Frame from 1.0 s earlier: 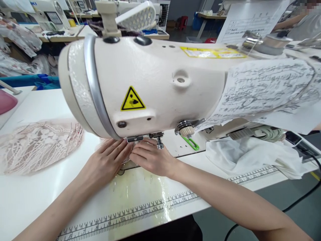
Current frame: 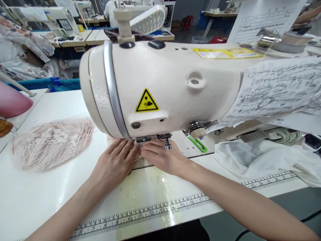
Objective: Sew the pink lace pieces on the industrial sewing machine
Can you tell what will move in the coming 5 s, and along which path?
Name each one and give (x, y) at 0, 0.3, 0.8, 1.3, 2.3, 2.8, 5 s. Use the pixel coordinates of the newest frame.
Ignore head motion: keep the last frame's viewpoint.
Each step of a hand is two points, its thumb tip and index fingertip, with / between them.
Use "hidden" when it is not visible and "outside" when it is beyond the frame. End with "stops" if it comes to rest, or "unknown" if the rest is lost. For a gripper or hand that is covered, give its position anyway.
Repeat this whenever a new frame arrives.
pink lace piece: (133, 151) (135, 151) (135, 150) (135, 150) (135, 146) (134, 146) (133, 144)

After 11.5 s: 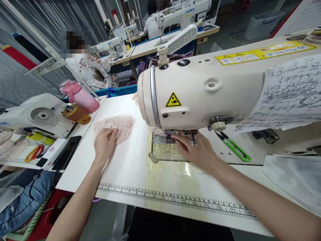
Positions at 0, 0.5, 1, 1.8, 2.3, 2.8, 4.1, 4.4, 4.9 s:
pink lace piece: (115, 129) (115, 129) (168, 173) (158, 158) (155, 154) (155, 153) (162, 146) stops
left hand: (115, 131)/(117, 131) (123, 134)/(123, 135) (174, 176)/(176, 166) (168, 149)/(173, 138) (167, 148)/(172, 137) (167, 148)/(173, 136) (158, 143)/(165, 148) (158, 142)/(162, 148) (160, 148)/(172, 140)
right hand: (180, 140)/(172, 136) (180, 139)/(172, 136) (183, 141)/(173, 141) (182, 139)/(175, 142) (180, 140)/(174, 142) (178, 140)/(175, 143) (177, 147)/(174, 150) (178, 146)/(176, 151) (175, 147)/(173, 151)

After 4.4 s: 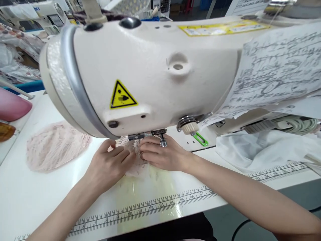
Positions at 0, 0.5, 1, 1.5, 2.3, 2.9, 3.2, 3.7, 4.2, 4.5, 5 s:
pink lace piece: (129, 154) (128, 153) (127, 155) (127, 153) (128, 150) (128, 148) (125, 148) (124, 147) (122, 147) (122, 147) (119, 149)
left hand: (123, 151)/(131, 157) (128, 156)/(141, 144) (123, 156)/(137, 143) (124, 155)/(136, 141) (131, 154)/(136, 138) (131, 152)/(140, 140) (129, 154)/(140, 144) (125, 151)/(135, 143) (126, 152)/(134, 142) (129, 155)/(134, 142) (134, 154)/(135, 142)
right hand: (148, 150)/(146, 155) (145, 151)/(143, 156) (141, 156)/(139, 159) (144, 149)/(142, 154) (147, 140)/(148, 147) (148, 141)/(145, 145) (149, 141)/(144, 146) (141, 148)/(138, 150) (139, 151)/(137, 153) (141, 149)/(139, 153) (147, 144)/(145, 149)

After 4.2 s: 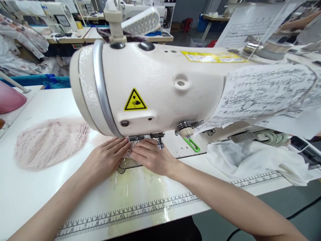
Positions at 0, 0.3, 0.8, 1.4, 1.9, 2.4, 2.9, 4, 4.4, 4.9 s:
pink lace piece: (120, 148) (120, 147) (117, 149) (117, 149) (119, 147) (121, 146) (127, 151) (124, 154) stops
left hand: (123, 152)/(132, 143) (127, 155)/(132, 144) (132, 155)/(133, 144) (132, 155)/(134, 143) (131, 153)/(137, 144) (128, 152)/(132, 149) (128, 156)/(130, 147) (132, 166)/(140, 146) (126, 164)/(137, 146) (131, 164)/(138, 144)
right hand: (136, 152)/(134, 155) (139, 150)/(136, 154) (144, 146)/(142, 151) (145, 142)/(143, 146) (146, 140)/(144, 145) (146, 143)/(141, 147) (140, 153)/(137, 155) (134, 168)/(135, 169) (132, 171)/(133, 172) (134, 167)/(137, 167)

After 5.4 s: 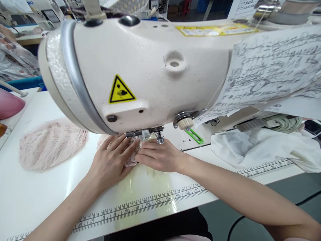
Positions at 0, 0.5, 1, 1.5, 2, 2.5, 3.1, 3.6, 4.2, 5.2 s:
pink lace piece: (124, 149) (124, 148) (124, 148) (124, 146) (122, 144) (119, 142) stops
left hand: (135, 160)/(138, 140) (133, 159)/(139, 141) (132, 157)/(138, 142) (128, 152)/(131, 147) (126, 150)/(130, 145) (124, 150)/(131, 140) (132, 150)/(135, 139) (132, 151)/(135, 141) (130, 149)/(133, 137) (131, 148)/(134, 136)
right hand: (142, 152)/(140, 156) (144, 145)/(144, 151) (145, 143)/(142, 148) (138, 151)/(134, 153) (139, 145)/(139, 150) (143, 140)/(139, 144) (143, 137)/(142, 142) (141, 139)/(141, 141) (137, 151)/(134, 143) (137, 147)/(134, 138)

